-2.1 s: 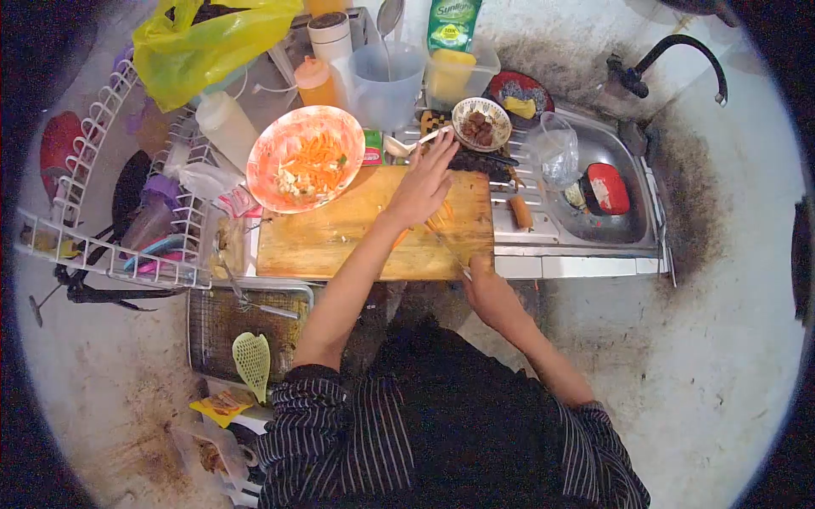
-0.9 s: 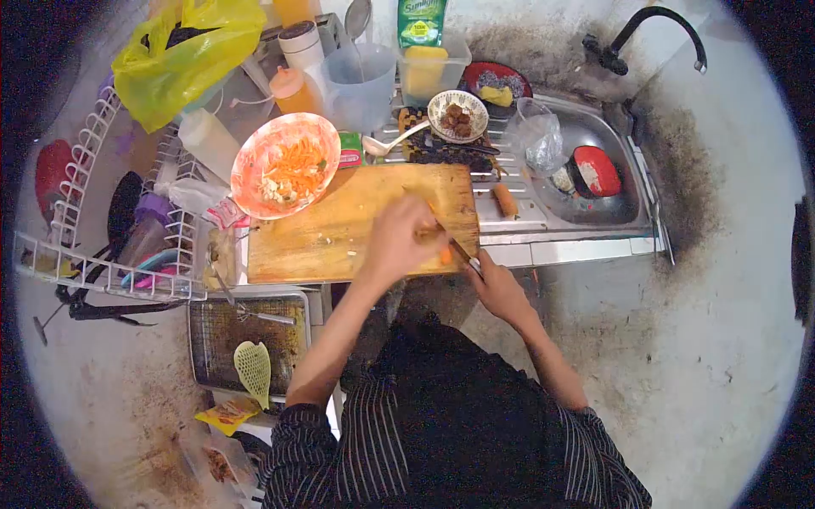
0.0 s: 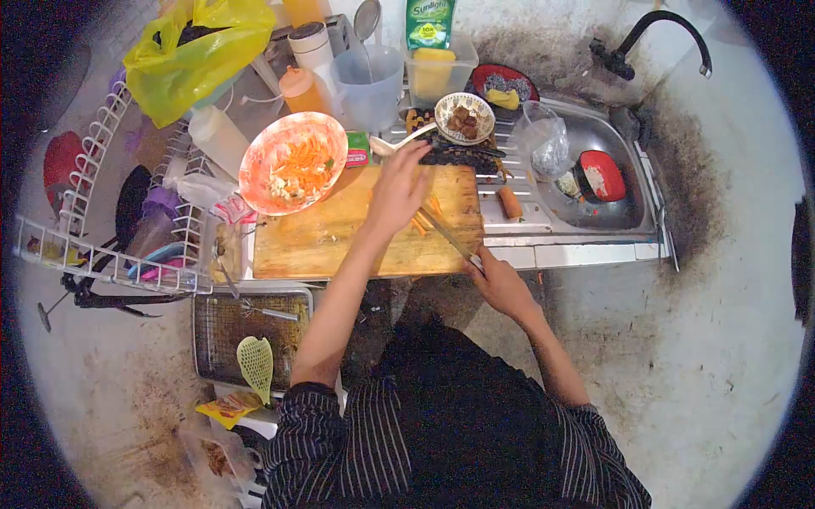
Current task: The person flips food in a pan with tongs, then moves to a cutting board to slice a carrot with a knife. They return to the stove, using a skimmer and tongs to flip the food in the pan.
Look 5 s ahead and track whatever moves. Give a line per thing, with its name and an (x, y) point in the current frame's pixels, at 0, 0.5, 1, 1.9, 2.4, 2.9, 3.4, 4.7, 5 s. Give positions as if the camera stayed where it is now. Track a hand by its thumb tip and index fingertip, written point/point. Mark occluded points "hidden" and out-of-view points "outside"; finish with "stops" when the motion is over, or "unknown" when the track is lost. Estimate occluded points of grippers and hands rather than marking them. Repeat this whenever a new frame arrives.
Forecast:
kitchen knife: (452, 238) (454, 243) (449, 245) (443, 245) (442, 247) (441, 251) (432, 249) (435, 253) (436, 256)
short carrot chunk: (363, 203) (332, 204) stops
left hand: (427, 173)/(427, 150) (457, 179)/(461, 152) (449, 173)/(455, 146) (446, 177)/(447, 147) (443, 181)/(449, 150) (444, 184)/(448, 154) (447, 172)/(450, 145) (388, 197)/(380, 178) (446, 187)/(450, 165)
right hand: (468, 264)/(477, 256) (467, 264)/(476, 256) (470, 274)/(478, 261) (458, 273)/(469, 264) (455, 274)/(466, 265) (453, 276)/(463, 268) (446, 279)/(456, 276) (459, 287)/(472, 281) (451, 279)/(465, 276)

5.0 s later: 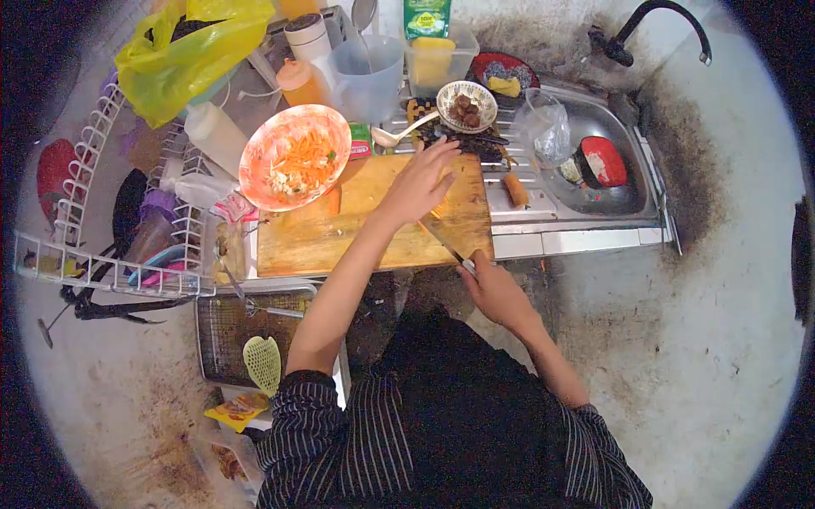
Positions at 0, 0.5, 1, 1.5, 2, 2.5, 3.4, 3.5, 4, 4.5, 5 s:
kitchen knife: (446, 246) (444, 247) (446, 246) (442, 249) (440, 249) (438, 243) (498, 200) (500, 199) (472, 204) (417, 180) (412, 198)
bunch of thin carrot strips: (434, 213) (434, 213) (434, 213) (434, 213) (434, 213) (434, 213) (431, 212) (432, 210) (423, 209) (307, 161) hidden
left hand: (453, 176)/(456, 153) (454, 178)/(459, 154) (458, 177)/(463, 151) (455, 179)/(459, 154) (448, 181)/(456, 156) (415, 154)/(418, 133) (427, 226)/(447, 197) (434, 220)/(446, 200) (427, 213)/(422, 205) (306, 157)/(301, 145) (306, 182)/(298, 180)
right hand: (462, 269)/(476, 265) (456, 270)/(471, 264) (458, 270)/(472, 264) (455, 271)/(470, 269) (452, 274)/(465, 269) (445, 267)/(456, 266) (509, 234)/(506, 240) (511, 235)/(505, 241) (486, 240)/(490, 252) (439, 220)/(448, 218) (449, 228)/(448, 206)

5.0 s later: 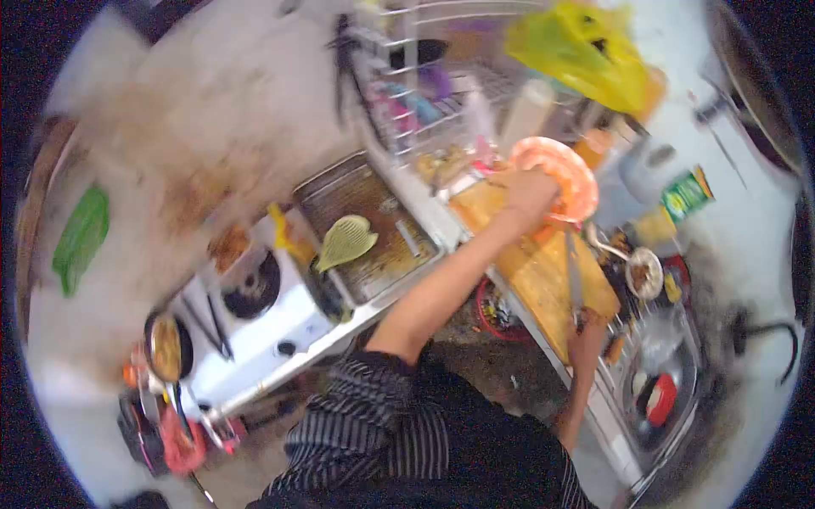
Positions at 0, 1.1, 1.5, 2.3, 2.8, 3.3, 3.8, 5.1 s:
kitchen knife: (574, 282) (557, 305) (557, 305) (557, 305) (557, 305) (557, 305) hidden hidden
black kitchen tongs: (211, 326) (211, 326) (207, 322) (225, 368) (327, 260) (371, 217) (198, 309) (164, 362)
light green plastic skimmer: (348, 241) (348, 241) (348, 241) (348, 241) (348, 241) (342, 247) (182, 402) (142, 436)
golden fried fritter: hidden (175, 342) (175, 342) (175, 342) (175, 342) (175, 342) (175, 342) (155, 372)
left hand: (555, 202)/(551, 196) (313, 506)/(311, 503) (311, 496)/(314, 495) (275, 442)/(277, 433) (319, 323)/(316, 311) (321, 267)/(318, 268) (200, 443)/(203, 440) (162, 463)/(162, 460)
right hand: (573, 321)/(586, 310) (270, 419)/(266, 397) (216, 357)/(216, 341) (249, 403)/(247, 379) (319, 363)/(320, 326) (385, 287)/(378, 275) (216, 346)/(225, 314) (165, 380)/(161, 359)

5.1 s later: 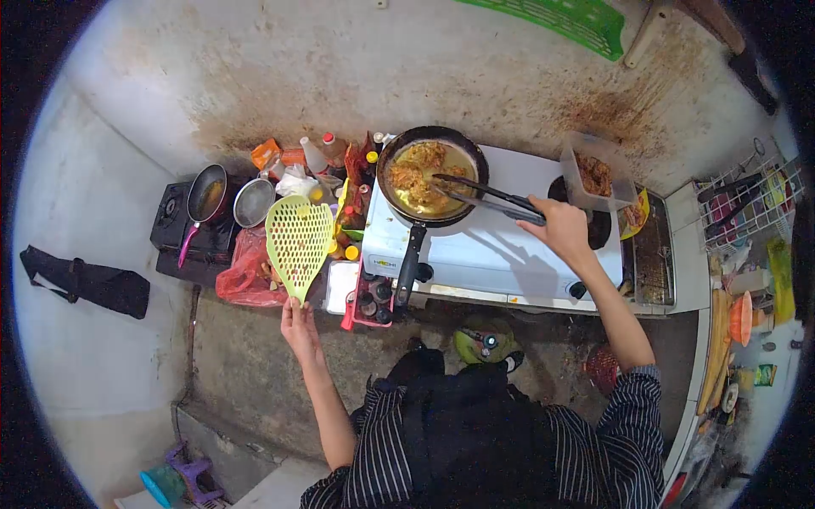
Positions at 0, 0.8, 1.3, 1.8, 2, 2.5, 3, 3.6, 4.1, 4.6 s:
black kitchen tongs: (490, 199) (491, 230) (495, 195) (503, 185) (499, 188) (458, 184) (466, 192) (457, 188) (490, 187) (509, 202)
light green plastic skimmer: (299, 242) (292, 251) (302, 243) (303, 241) (304, 241) (308, 244) (308, 245) (309, 248) (300, 253) (316, 248)
golden fried fritter: (405, 178) (405, 178) (405, 178) (405, 178) (405, 178) (404, 178) (404, 195) stops
golden fried fritter: (439, 191) (451, 176) (436, 190) (435, 199) (435, 199) (435, 199) (435, 199) (435, 199) (435, 199) (443, 203)
left hand: (293, 301)/(293, 295) (286, 310)/(288, 305) (295, 303)/(295, 298) (297, 300)/(298, 296) (297, 301)/(300, 296) (300, 304)/(302, 299) (300, 305)/(302, 300) (300, 308)/(302, 302) (297, 314)/(294, 304) (308, 308)/(306, 299)
right hand: (521, 226)/(535, 202) (537, 263)/(541, 234) (524, 217)/(539, 206) (528, 210)/(544, 193) (523, 211)/(536, 190) (481, 200)/(494, 179) (492, 207)/(507, 192) (481, 202)/(495, 185) (512, 206)/(532, 187) (538, 209)/(555, 211)

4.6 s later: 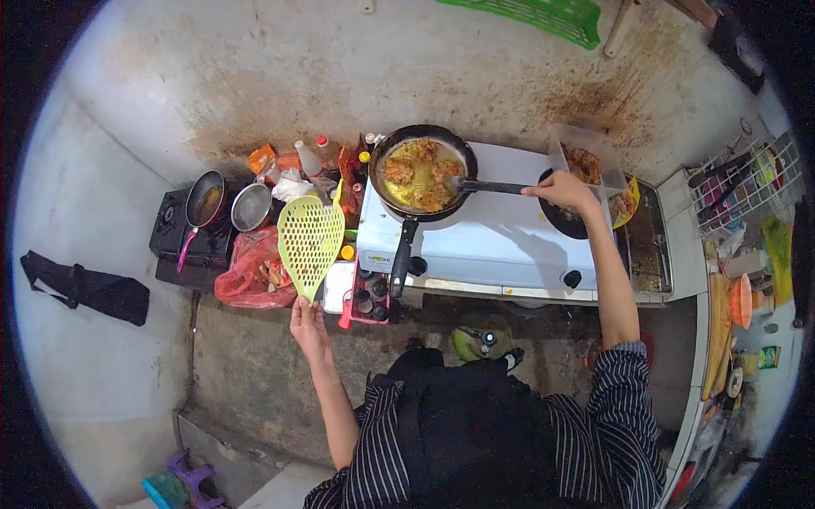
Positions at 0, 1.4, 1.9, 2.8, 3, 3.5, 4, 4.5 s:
black kitchen tongs: (494, 187) (447, 171) (460, 169) (460, 176) (458, 173) (440, 176) (462, 223) (455, 183)
light green plastic skimmer: (311, 241) (306, 247) (303, 246) (298, 254) (288, 263) (290, 259) (294, 257) (299, 256)
golden fried fritter: (399, 172) (399, 172) (399, 172) (399, 172) (399, 172) (385, 180) (397, 193) (402, 172)
left hand: (303, 300)/(302, 292) (298, 306)/(300, 301) (296, 305)/(299, 300) (292, 312)/(295, 306) (286, 318)/(289, 314) (289, 315)/(290, 309) (289, 311)/(291, 307) (293, 310)/(296, 305)
right hand: (525, 195)/(542, 197) (472, 181)/(497, 180) (479, 182)/(495, 173) (487, 188)/(513, 196) (479, 175)/(514, 187) (467, 198)/(484, 181) (497, 248)/(503, 221) (481, 206)/(498, 198)

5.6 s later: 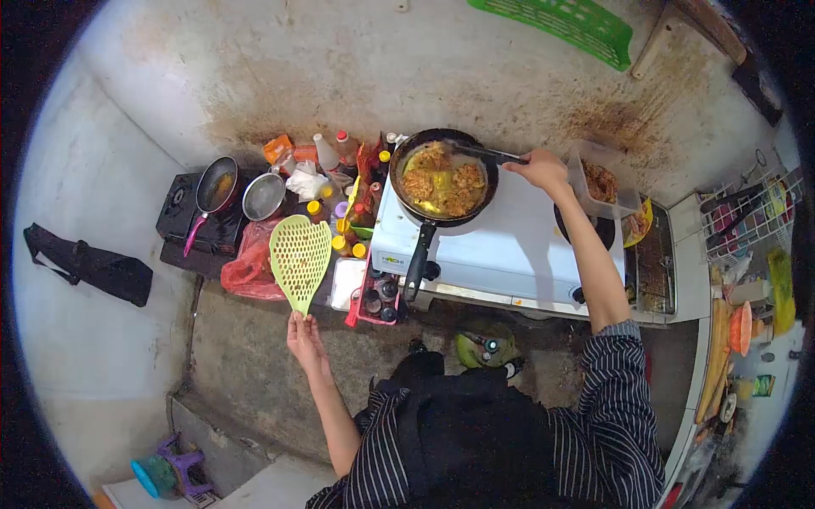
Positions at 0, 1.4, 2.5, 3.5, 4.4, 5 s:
black kitchen tongs: (486, 153) (493, 155) (492, 190) (509, 168) (511, 202) (515, 177)
golden fried fritter: (433, 158) (431, 158) (444, 189) (438, 159) stops
right hand: (506, 167)/(527, 162) (516, 170)/(530, 155) (519, 218)/(532, 200) (530, 181)/(553, 174) (540, 231)/(547, 207) (537, 204)/(552, 195)

